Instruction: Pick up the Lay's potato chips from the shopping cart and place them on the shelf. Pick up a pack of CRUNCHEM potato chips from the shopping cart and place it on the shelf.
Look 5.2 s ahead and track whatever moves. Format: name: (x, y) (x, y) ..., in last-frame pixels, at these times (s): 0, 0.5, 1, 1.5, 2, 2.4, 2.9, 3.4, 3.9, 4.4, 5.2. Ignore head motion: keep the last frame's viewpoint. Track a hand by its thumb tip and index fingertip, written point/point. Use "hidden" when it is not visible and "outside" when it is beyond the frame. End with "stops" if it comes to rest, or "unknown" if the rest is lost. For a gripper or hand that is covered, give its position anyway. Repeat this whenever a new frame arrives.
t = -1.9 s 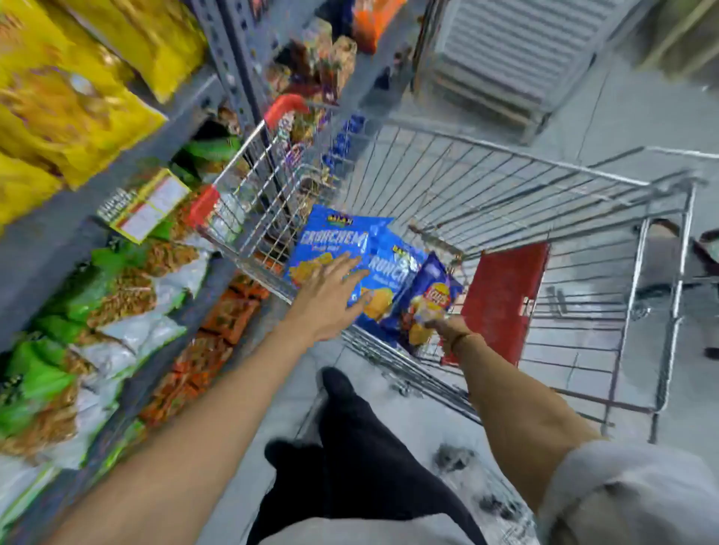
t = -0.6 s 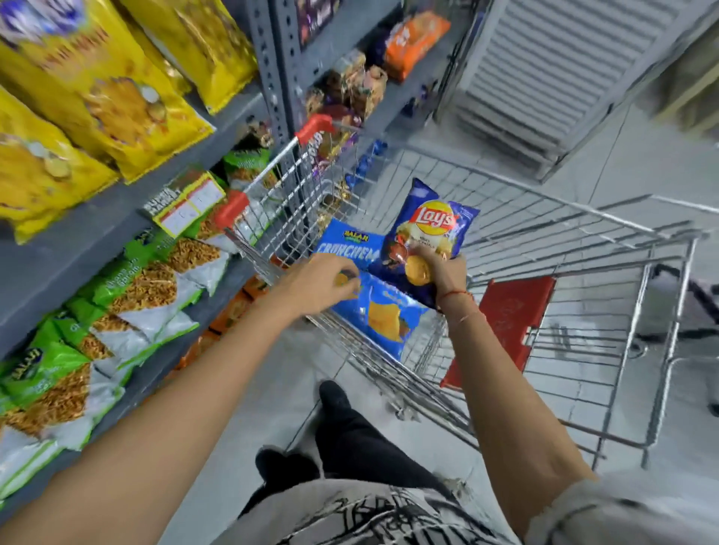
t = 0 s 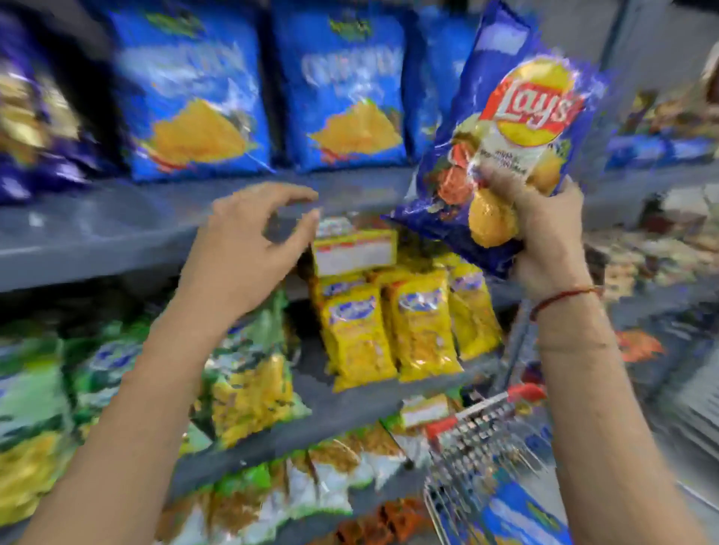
dark blue Lay's chips bag: (506, 146) (7, 22) outside outside hidden hidden hidden hidden hidden hidden hidden
blue Crunchem chips bag: (522, 519) (522, 519) (522, 519) (522, 519) (522, 519) (522, 519) (526, 540) (548, 533) (586, 434) (614, 237) (395, 83)
left hand: (318, 216)/(316, 201) outside outside (48, 236)/(47, 222) (449, 427)/(446, 417) (524, 512)/(512, 489) (511, 520)/(486, 511) (539, 494)/(503, 504) (552, 401)/(561, 434) (552, 269)/(548, 242) (375, 115)/(355, 95)
right hand: (471, 173)/(492, 157) outside/(73, 45) outside (132, 168)/(158, 158) (527, 424)/(533, 426) outside (522, 542)/outside outside (614, 454)/(633, 454) (643, 258)/(650, 255) (416, 90)/(439, 74)

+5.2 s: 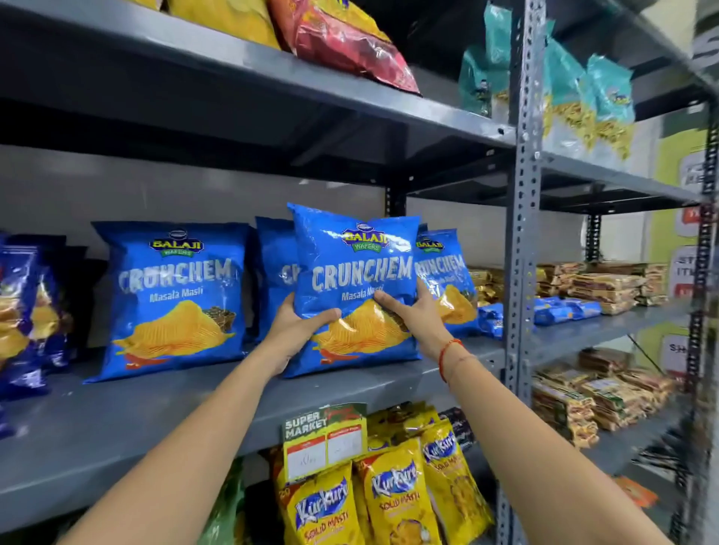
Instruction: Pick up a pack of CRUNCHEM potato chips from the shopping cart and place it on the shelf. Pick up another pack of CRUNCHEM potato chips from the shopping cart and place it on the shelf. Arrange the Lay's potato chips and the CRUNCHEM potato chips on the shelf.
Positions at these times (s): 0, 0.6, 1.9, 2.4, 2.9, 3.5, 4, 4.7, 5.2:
blue Crunchem chips bag: (355, 290) (335, 294) hidden hidden hidden (345, 298) stops
blue Crunchem chips bag: hidden hidden outside outside outside (527, 403) (265, 275) (186, 312) (176, 315)
left hand: (340, 313)/(323, 295) (329, 300)/(284, 275) outside outside outside (494, 465)/(467, 412) (237, 334)/(214, 295) (160, 349)/(115, 325) outside
right hand: (372, 294)/(389, 277) (396, 300)/(412, 288) outside outside outside (544, 439)/(556, 414) (290, 298)/(301, 280) (206, 311)/(260, 289) outside/(13, 307)

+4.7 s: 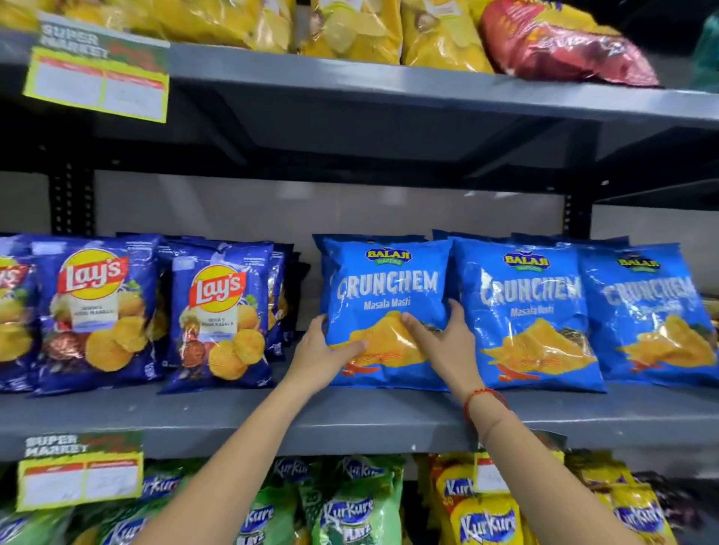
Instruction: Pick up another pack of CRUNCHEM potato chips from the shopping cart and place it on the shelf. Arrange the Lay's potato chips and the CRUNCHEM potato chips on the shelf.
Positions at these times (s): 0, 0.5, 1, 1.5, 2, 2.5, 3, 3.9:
dark blue Lay's chips bag: (220, 317) (220, 317) (218, 311) (208, 309) (198, 315) stops
left hand: (369, 341)/(332, 316) (222, 398)/(209, 380) (192, 412)/(184, 409) (192, 409)/(184, 411) (309, 349)/(294, 324) (373, 284)/(344, 287) (367, 290)/(324, 277) (504, 282)/(469, 285)
right hand: (403, 314)/(442, 298) (242, 333)/(281, 296) (215, 348)/(235, 320) (190, 345)/(236, 321) (377, 277)/(403, 263) (407, 277)/(421, 285) (405, 286)/(434, 279) (563, 278)/(560, 292)

